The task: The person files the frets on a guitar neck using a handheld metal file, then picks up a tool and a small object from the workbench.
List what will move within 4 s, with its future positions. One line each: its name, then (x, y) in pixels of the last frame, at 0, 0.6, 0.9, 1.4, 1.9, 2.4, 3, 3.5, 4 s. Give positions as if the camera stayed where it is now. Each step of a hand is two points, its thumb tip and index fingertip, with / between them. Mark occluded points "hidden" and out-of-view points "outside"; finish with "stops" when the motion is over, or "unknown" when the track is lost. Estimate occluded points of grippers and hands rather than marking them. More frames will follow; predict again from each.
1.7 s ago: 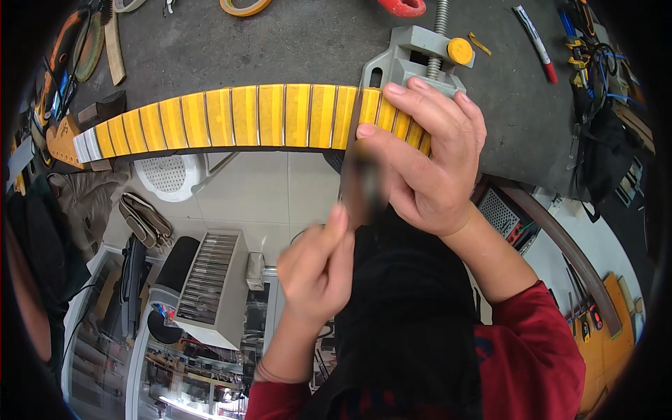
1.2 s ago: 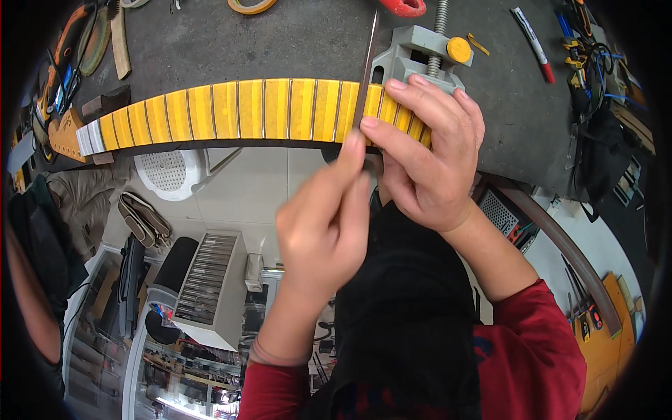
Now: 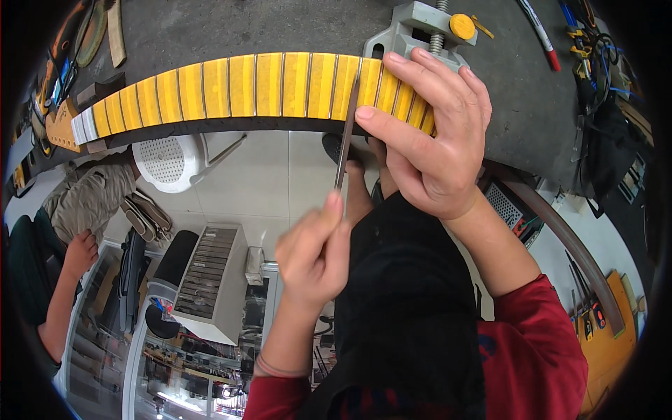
thin metal hand file: (348, 131) (357, 60) (354, 93) (337, 169) (355, 116) (343, 179) (360, 64) (360, 75) (348, 151)
left hand: (339, 212)/(336, 183) (348, 172)/(347, 134) (346, 186)/(342, 151) (334, 240)/(322, 224) (345, 198)/(343, 175) (338, 232)/(335, 218) (347, 180)/(339, 147) (348, 187)/(343, 154) (339, 214)/(340, 191)

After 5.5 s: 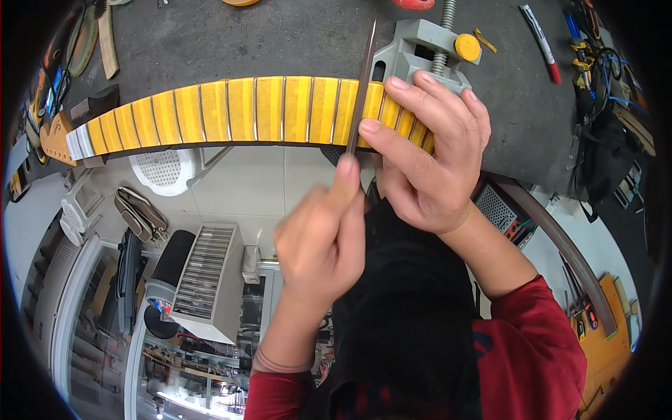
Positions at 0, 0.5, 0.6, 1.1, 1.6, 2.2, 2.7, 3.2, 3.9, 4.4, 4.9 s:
thin metal hand file: (361, 94) (347, 168) (351, 143) (362, 64) (361, 82) (343, 168) (358, 105) (361, 68) (357, 70) (358, 106) (347, 166)
left hand: (351, 201)/(350, 169) (343, 228)/(341, 204) (346, 218)/(344, 190) (353, 185)/(349, 147) (348, 202)/(341, 169) (336, 238)/(333, 213) (344, 205)/(343, 175) (349, 178)/(346, 141) (352, 180)/(352, 147) (345, 205)/(347, 177) (337, 229)/(341, 208)

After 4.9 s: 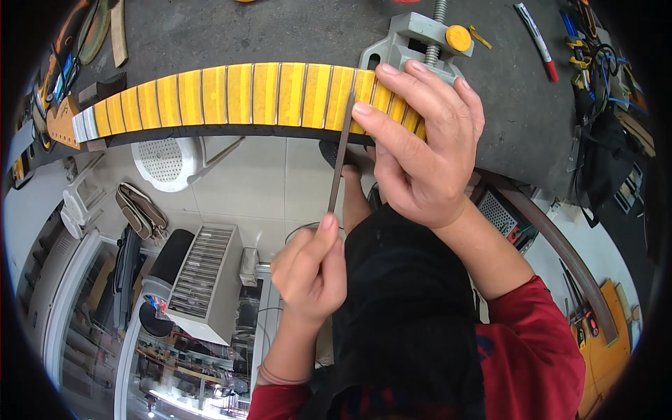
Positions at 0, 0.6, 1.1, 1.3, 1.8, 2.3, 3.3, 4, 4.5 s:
thin metal hand file: (340, 157) (354, 63) (355, 87) (341, 142) (353, 69) (355, 65) (342, 163) (351, 108) (340, 169)
left hand: (330, 222)/(333, 199) (343, 170)/(343, 135) (338, 192)/(341, 160) (327, 223)/(333, 197) (345, 173)/(346, 134) (347, 176)/(345, 138) (332, 238)/(332, 214) (337, 200)/(341, 174) (331, 228)/(336, 208)

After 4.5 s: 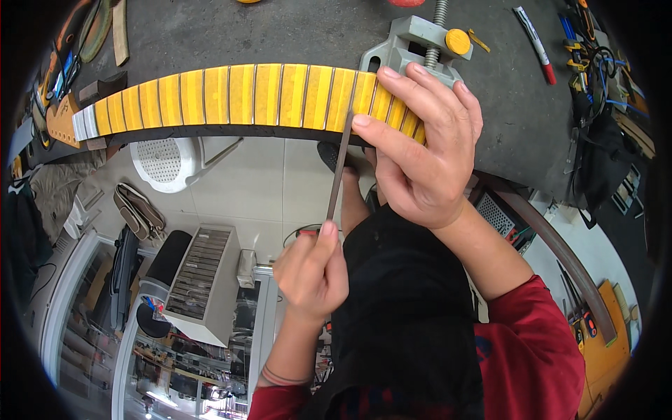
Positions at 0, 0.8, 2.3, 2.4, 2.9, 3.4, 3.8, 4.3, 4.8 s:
thin metal hand file: (339, 170) (342, 158) (353, 78) (350, 118) (338, 171) (342, 149) (331, 189) (354, 95) (356, 122)
left hand: (330, 229)/(335, 209) (326, 230)/(330, 208) (339, 175)/(343, 142) (335, 208)/(338, 184) (325, 237)/(329, 218) (328, 227)/(333, 210) (318, 246)/(323, 234) (338, 188)/(342, 159) (331, 209)/(335, 190)
right hand: (390, 147)/(357, 121) (392, 147)/(358, 119) (387, 149)/(348, 132) stops

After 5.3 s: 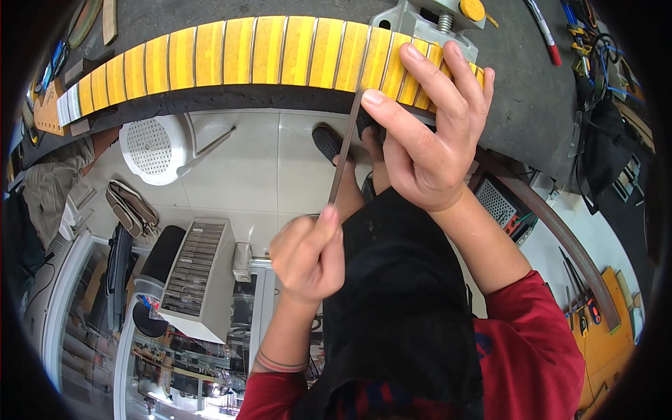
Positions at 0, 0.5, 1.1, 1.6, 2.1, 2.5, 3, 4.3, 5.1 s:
thin metal hand file: (345, 149) (366, 67) (364, 87) (341, 152) (343, 145) (350, 124) (337, 156) (352, 113) (365, 47)
left hand: (325, 220)/(332, 204) (345, 165)/(351, 131) (343, 183)/(348, 159) (321, 224)/(327, 207) (335, 224)/(319, 203) (340, 198)/(337, 180) (329, 225)/(323, 203) (344, 200)/(345, 172) (348, 151)/(355, 107)
right hand: (404, 119)/(363, 101) (404, 120)/(363, 100) (408, 118)/(366, 99) (405, 119)/(364, 100) (405, 119)/(363, 103) (398, 119)/(362, 102) (389, 124)/(356, 110) (388, 128)/(360, 116) (398, 116)/(361, 101)

